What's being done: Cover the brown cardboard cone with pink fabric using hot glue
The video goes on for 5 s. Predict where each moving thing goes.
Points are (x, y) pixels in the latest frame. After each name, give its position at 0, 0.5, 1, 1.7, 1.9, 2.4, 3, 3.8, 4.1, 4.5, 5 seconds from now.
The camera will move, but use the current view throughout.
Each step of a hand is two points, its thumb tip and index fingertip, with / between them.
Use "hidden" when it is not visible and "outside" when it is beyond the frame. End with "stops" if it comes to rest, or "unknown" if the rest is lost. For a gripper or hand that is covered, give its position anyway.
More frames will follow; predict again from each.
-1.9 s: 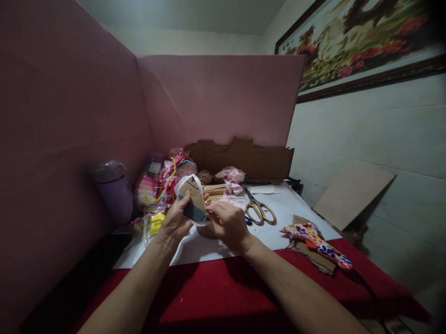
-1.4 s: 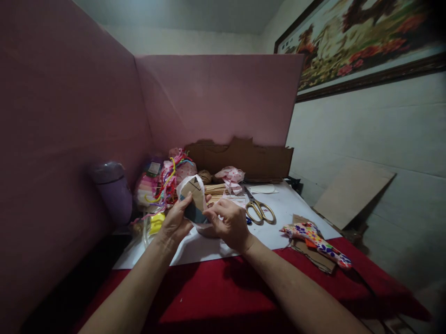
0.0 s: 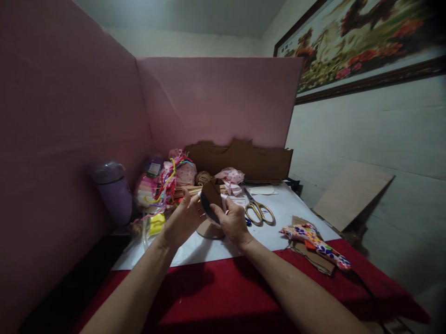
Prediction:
fan-shaped cardboard piece with pink fabric: (211, 201) (207, 213) (206, 205) (206, 209) (206, 210) (205, 209) (195, 200) (191, 198) stops
left hand: (189, 189)/(212, 189) (178, 186)/(198, 183) (165, 182)/(187, 175) (191, 191)/(203, 183) (191, 191)/(201, 183) (196, 194)/(198, 180) (195, 195)/(192, 181) (190, 193)/(184, 181) (190, 192)/(184, 181) (189, 193)/(183, 182) (189, 192)/(185, 185)
right hand: (213, 204)/(217, 210) (208, 213)/(205, 211) (209, 212)/(207, 201) (206, 214)/(209, 213) (207, 215)/(211, 216) (206, 214)/(211, 216) (217, 196)/(215, 217) (207, 213)/(209, 216) (207, 212)/(210, 217) (211, 203)/(214, 215) (210, 205)/(212, 220)

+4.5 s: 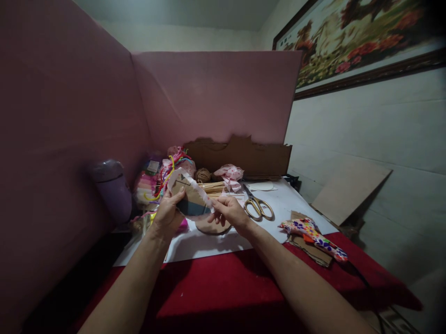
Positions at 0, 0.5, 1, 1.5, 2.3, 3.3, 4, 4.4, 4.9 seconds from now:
fan-shaped cardboard piece with pink fabric: (190, 195) (190, 195) (190, 195) (189, 195) (193, 197) (204, 203) (211, 209) stops
left hand: (188, 189)/(182, 179) (188, 189)/(184, 182) (185, 189)/(185, 181) (183, 188)/(181, 181) (193, 190)/(190, 181) (208, 198)/(206, 188) (211, 203)/(213, 191) stops
right hand: (210, 199)/(213, 211) (209, 201)/(212, 215) (209, 204)/(211, 217) (209, 203)/(204, 207) (209, 205)/(205, 203) (215, 203)/(210, 196) (219, 191)/(218, 196) stops

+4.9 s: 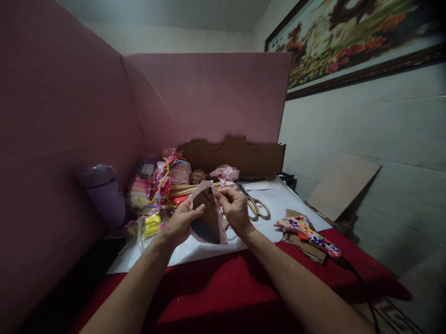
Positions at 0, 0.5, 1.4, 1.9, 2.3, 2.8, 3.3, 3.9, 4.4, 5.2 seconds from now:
fan-shaped cardboard piece with pink fabric: (208, 213) (204, 211) (200, 208) (197, 206) (207, 221) (204, 209) (197, 203) (193, 204) (208, 206) (196, 221)
small blue-handled thread snips: (244, 218) (244, 218) (244, 218) (244, 218) (241, 216) (239, 214) (237, 212) (245, 209) (256, 194) (243, 200)
left hand: (208, 207)/(210, 195) (205, 204)/(207, 189) (205, 202)/(204, 191) (200, 200)/(200, 188) (209, 213)/(214, 203) (207, 211)/(209, 198) (199, 203)/(199, 189) (196, 204)/(199, 189) (208, 205)/(213, 191) (197, 220)/(204, 205)
right hand: (215, 193)/(213, 198) (212, 196)/(213, 202) (209, 206)/(205, 197) (210, 200)/(205, 189) (206, 202)/(206, 200) (215, 189)/(211, 189) (241, 216)/(237, 214) (252, 209)/(244, 203) (258, 194)/(247, 195) (248, 198)/(245, 211)

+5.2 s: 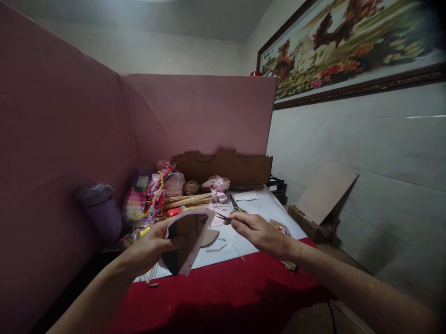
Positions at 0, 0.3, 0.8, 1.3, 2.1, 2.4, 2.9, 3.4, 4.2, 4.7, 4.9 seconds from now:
fan-shaped cardboard piece with pink fabric: (186, 240) (185, 246) (189, 249) (190, 250) (191, 250) (192, 253) (192, 255) (193, 257) (191, 262) stops
small blue-handled thread snips: (227, 219) (224, 225) (227, 227) (229, 228) (237, 229) (236, 231) (236, 233) (238, 233) (242, 238) (240, 237) (241, 234)
left hand: (186, 240)/(194, 224) (188, 246)/(193, 233) (191, 250)/(198, 233) (192, 253)/(199, 235) (192, 253)/(198, 239) (195, 255)/(201, 238) (198, 262)/(204, 245) (195, 262)/(205, 240) (190, 266)/(200, 241) (192, 266)/(205, 243) (192, 267)/(201, 246)
right hand: (229, 221)/(228, 231) (226, 225)/(224, 236) (229, 227)/(223, 233) (231, 230)/(227, 233) (238, 229)/(232, 235) (237, 231)/(229, 234) (237, 229)/(231, 237) (238, 232)/(230, 234) (239, 236)/(230, 235) (238, 237)/(231, 239) (239, 234)/(231, 234)

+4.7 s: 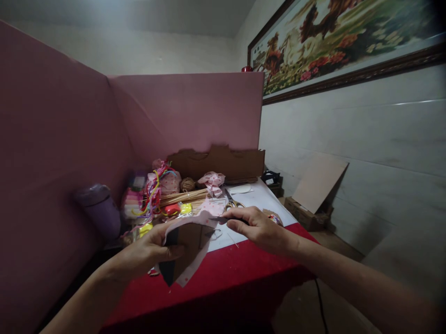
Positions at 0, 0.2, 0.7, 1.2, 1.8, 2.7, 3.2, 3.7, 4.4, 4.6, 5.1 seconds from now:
fan-shaped cardboard piece with pink fabric: (185, 248) (186, 247) (187, 247) (187, 244) (180, 216) (180, 221) stops
small blue-handled thread snips: (223, 219) (224, 216) (225, 219) (221, 219) (204, 199) (202, 207) stops
left hand: (185, 250)/(197, 230) (185, 251)/(194, 234) (186, 248)/(196, 227) (187, 248)/(197, 227) (182, 219)/(193, 205) (179, 224)/(190, 210) (180, 225)/(191, 210) (178, 228)/(190, 213) stops
right hand: (226, 223)/(221, 226) (227, 220)/(221, 221) (227, 223)/(221, 224) (222, 222)/(216, 224) (204, 200)/(205, 207) (202, 209)/(198, 211) stops

